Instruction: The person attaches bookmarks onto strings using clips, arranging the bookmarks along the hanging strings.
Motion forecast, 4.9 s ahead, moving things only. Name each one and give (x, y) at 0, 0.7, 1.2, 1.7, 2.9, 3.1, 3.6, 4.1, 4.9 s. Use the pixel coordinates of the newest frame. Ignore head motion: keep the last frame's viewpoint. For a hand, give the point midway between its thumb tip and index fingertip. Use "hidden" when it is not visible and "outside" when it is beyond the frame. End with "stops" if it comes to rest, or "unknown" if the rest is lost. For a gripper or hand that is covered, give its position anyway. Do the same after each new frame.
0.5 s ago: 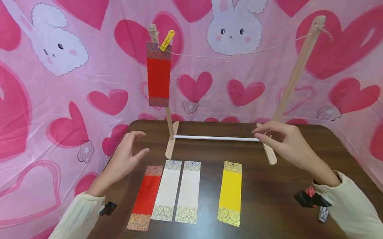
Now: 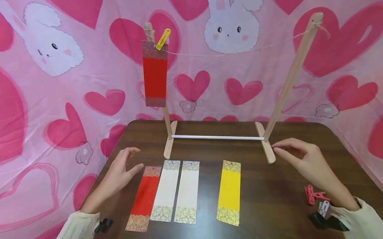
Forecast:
red bookmark: (145, 197) (145, 197) (145, 198) (146, 197) (148, 200) (148, 200) (145, 191) (144, 180) (146, 176)
red clip: (309, 195) (309, 195) (309, 195) (301, 194) (300, 195) (300, 195) (302, 194) (301, 185) (300, 171)
left hand: (139, 160) (146, 174) (150, 173) (149, 180) (142, 177) (142, 174) (136, 163) (131, 159) (137, 151)
right hand: (277, 150) (302, 169) (307, 180) (299, 186) (295, 189) (296, 188) (298, 186) (300, 178) (303, 168)

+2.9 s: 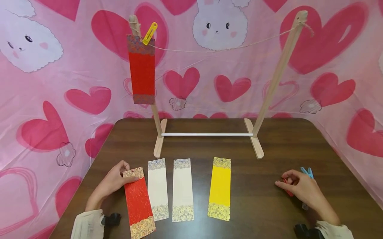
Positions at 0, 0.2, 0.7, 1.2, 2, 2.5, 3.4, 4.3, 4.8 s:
red bookmark: (138, 200) (139, 201) (134, 192) (134, 181) (136, 176) (142, 176) (160, 165) (183, 164) (184, 164)
red clip: (288, 189) (287, 188) (289, 187) (289, 179) (288, 166) (277, 157) (244, 137) (228, 134) (224, 132)
left hand: (132, 177) (132, 174) (125, 163) (119, 160) (125, 151) (137, 150) (161, 142) (187, 142) (191, 145)
right hand: (282, 182) (283, 182) (285, 180) (287, 172) (290, 163) (279, 154) (247, 139) (230, 135) (226, 136)

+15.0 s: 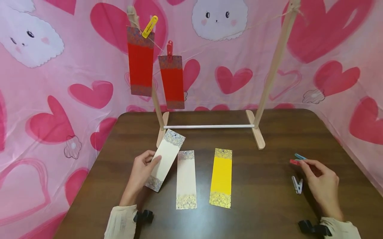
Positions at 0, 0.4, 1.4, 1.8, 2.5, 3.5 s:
white bookmark: (165, 160) (164, 159) (166, 152) (167, 149) (164, 142) (177, 118)
red clip: (297, 163) (306, 162) (307, 156) (308, 153) (294, 137) (250, 99)
left hand: (159, 158) (160, 158) (160, 151) (160, 148) (157, 140) (170, 117)
right hand: (306, 163) (313, 163) (316, 156) (314, 151) (297, 140) (252, 102)

